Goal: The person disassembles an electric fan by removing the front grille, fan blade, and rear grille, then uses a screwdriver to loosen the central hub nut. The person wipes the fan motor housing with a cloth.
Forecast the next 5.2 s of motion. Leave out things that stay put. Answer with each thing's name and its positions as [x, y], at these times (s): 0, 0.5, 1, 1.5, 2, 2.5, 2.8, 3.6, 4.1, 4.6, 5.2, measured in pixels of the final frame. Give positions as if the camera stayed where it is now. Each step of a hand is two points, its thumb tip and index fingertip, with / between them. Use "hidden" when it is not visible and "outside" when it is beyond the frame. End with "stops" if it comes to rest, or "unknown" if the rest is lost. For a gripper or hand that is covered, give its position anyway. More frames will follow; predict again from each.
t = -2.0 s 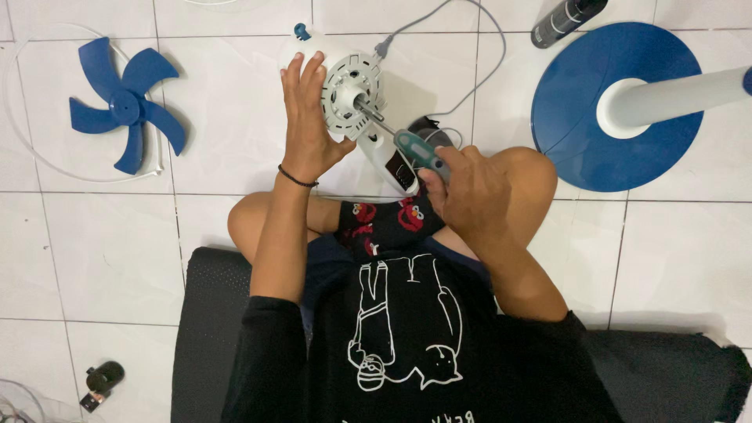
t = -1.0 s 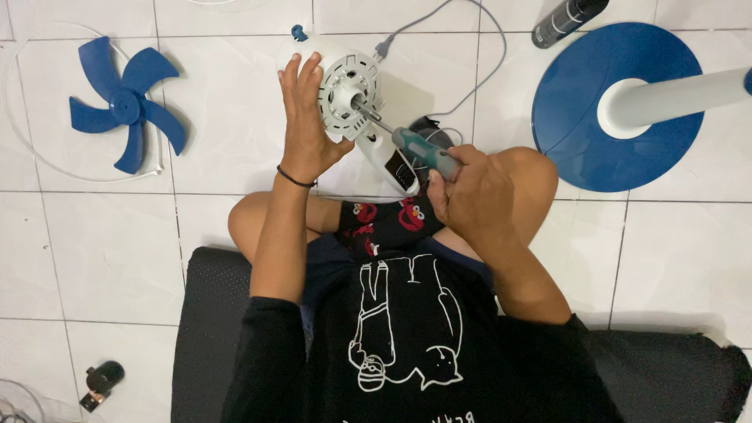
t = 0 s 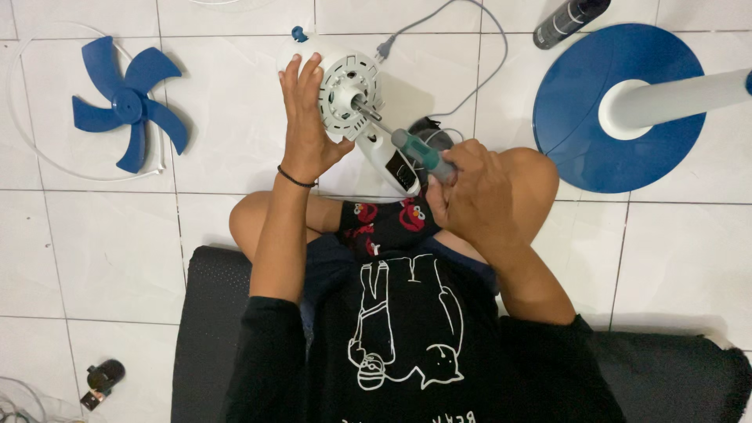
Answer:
screwdriver with green and grey handle: [403, 140] [402, 145] [407, 141] [408, 140] [403, 141] [398, 139] [401, 141] [400, 127] [391, 123] [386, 120] [393, 119]
right hand: [431, 178]/[451, 151] [425, 183]/[446, 157] [422, 170]/[421, 148] [420, 161]/[425, 137] [427, 156]/[397, 136] [410, 169]/[400, 138] [412, 168]/[404, 137] [420, 151]/[401, 122] [410, 144]/[393, 118] [414, 134]/[383, 112] [402, 148]/[427, 133]

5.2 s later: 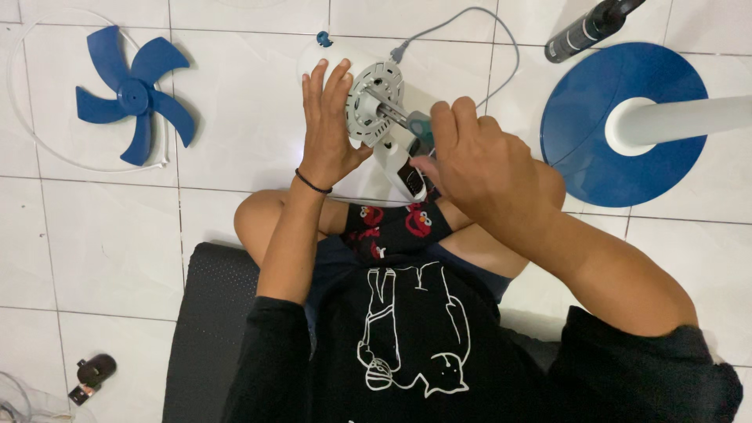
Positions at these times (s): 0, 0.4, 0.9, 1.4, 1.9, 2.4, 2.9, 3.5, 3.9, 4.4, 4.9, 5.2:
screwdriver with green and grey handle: [415, 122] [413, 120] [418, 120] [411, 116] [409, 117] [410, 121] [425, 120] [434, 128] stops
left hand: [378, 140]/[349, 75] [377, 139]/[349, 74] [377, 139]/[350, 74] [378, 140]/[349, 74] [376, 137]/[349, 75] [379, 139]/[347, 76] [374, 142]/[345, 75] [369, 142]/[338, 82] stops
right hand: [421, 152]/[450, 137] [421, 148]/[448, 133] [428, 145]/[452, 129] [450, 135]/[428, 106] [428, 134]/[404, 113] [427, 153]/[404, 113] [437, 148]/[435, 110] [449, 147]/[442, 121] stops

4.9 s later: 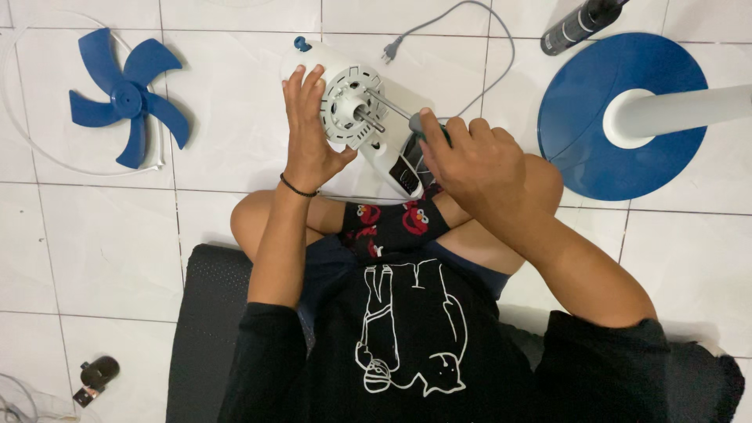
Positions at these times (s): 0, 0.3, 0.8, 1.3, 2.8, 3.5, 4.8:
white fan motor housing with control column: [357, 116] [358, 115] [359, 116] [360, 115] [304, 147] [306, 139] [298, 147]
screwdriver with green and grey handle: [416, 122] [415, 122] [416, 122] [413, 120] [530, 50] [524, 42] [396, 207]
left hand: [361, 140]/[323, 81] [361, 140]/[323, 79] [360, 141]/[326, 83] [361, 142]/[329, 81] [308, 161]/[246, 123] [318, 156]/[243, 119] [337, 186]/[355, 174]
right hand: [427, 143]/[426, 112] [429, 140]/[424, 113] [437, 146]/[413, 115] [435, 146]/[406, 110] [526, 67]/[541, 48] [520, 60]/[533, 39] [404, 225]/[397, 198]

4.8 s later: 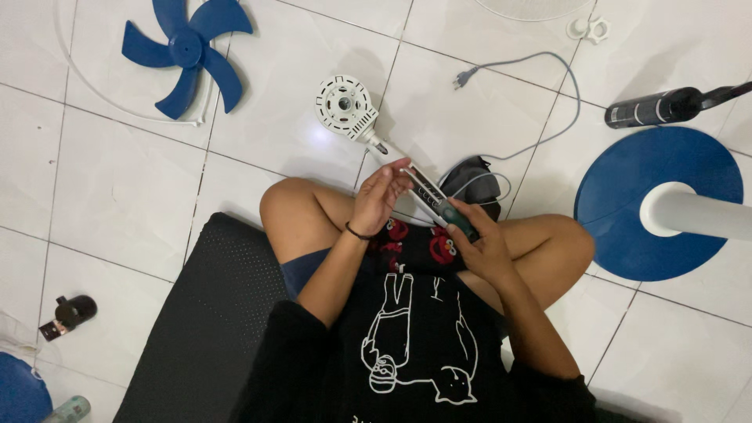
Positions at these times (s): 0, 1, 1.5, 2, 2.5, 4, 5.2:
screwdriver with green and grey handle: [445, 208] [428, 218] [543, 205] [511, 194] [533, 201] [431, 216] [430, 214]
left hand: [386, 173]/[405, 166] [378, 183]/[383, 179] [371, 182]/[372, 178] [446, 181]/[447, 176] [470, 176]/[468, 176] [379, 188]/[385, 180] [377, 192]/[382, 187]
right hand: [449, 227]/[449, 200] [435, 236]/[438, 209] [546, 219]/[554, 201] [514, 209]/[518, 193] [536, 213]/[542, 196] [440, 232]/[440, 206] [445, 230]/[435, 211]

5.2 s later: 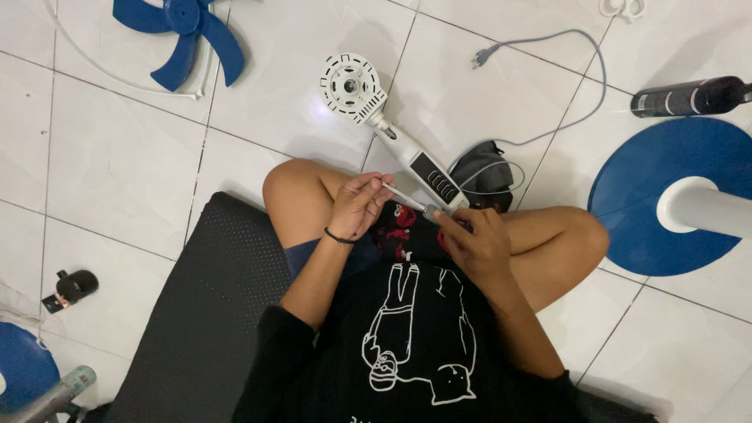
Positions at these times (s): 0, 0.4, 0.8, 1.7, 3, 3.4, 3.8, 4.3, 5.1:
white fan motor housing with control column: [365, 107] [365, 107] [365, 107] [353, 121] [322, 98] [321, 104] [324, 102] [327, 113] [327, 113]
screwdriver with green and grey handle: [429, 211] [423, 213] [417, 192] [370, 146] hidden hidden hidden [339, 117] [339, 126]
left hand: [374, 181]/[380, 176] [369, 178]/[377, 174] [365, 173]/[372, 165] [381, 160]/[320, 91] [373, 140]/[321, 82] [373, 140]/[322, 81] [375, 138]/[321, 81] [352, 131]/[318, 103] [337, 126]/[333, 121]
right hand: [445, 228]/[434, 210] [432, 230]/[435, 206] [434, 211]/[439, 193] [388, 160]/[386, 143] [324, 143]/[311, 126] [336, 137]/[339, 129] [338, 139]/[333, 133] [359, 123]/[358, 109] [371, 141]/[350, 130]

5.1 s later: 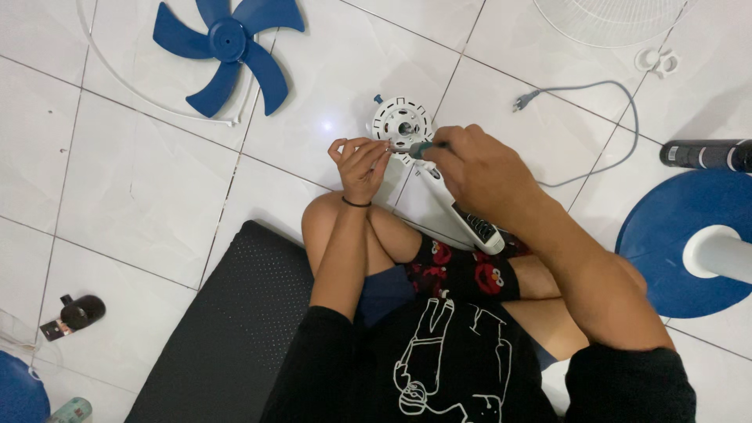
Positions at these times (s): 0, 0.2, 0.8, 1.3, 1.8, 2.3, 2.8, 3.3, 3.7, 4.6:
screwdriver with green and grey handle: [417, 149] [412, 155] [415, 161] [418, 151] [412, 152] [404, 151] [408, 145] [412, 138] [409, 140] [402, 145]
left hand: [389, 150]/[387, 146] [388, 149]/[387, 145] [390, 151]/[388, 147] [423, 180]/[361, 110] [425, 172]/[372, 109] [423, 167]/[377, 107] stops
right hand: [446, 166]/[428, 154] [440, 180]/[423, 165] [425, 184]/[434, 162] [428, 172]/[433, 150] [416, 175]/[422, 155] [402, 166]/[414, 150] [404, 160]/[419, 149] [426, 166]/[413, 149] [399, 165]/[416, 142] [396, 156]/[423, 142]

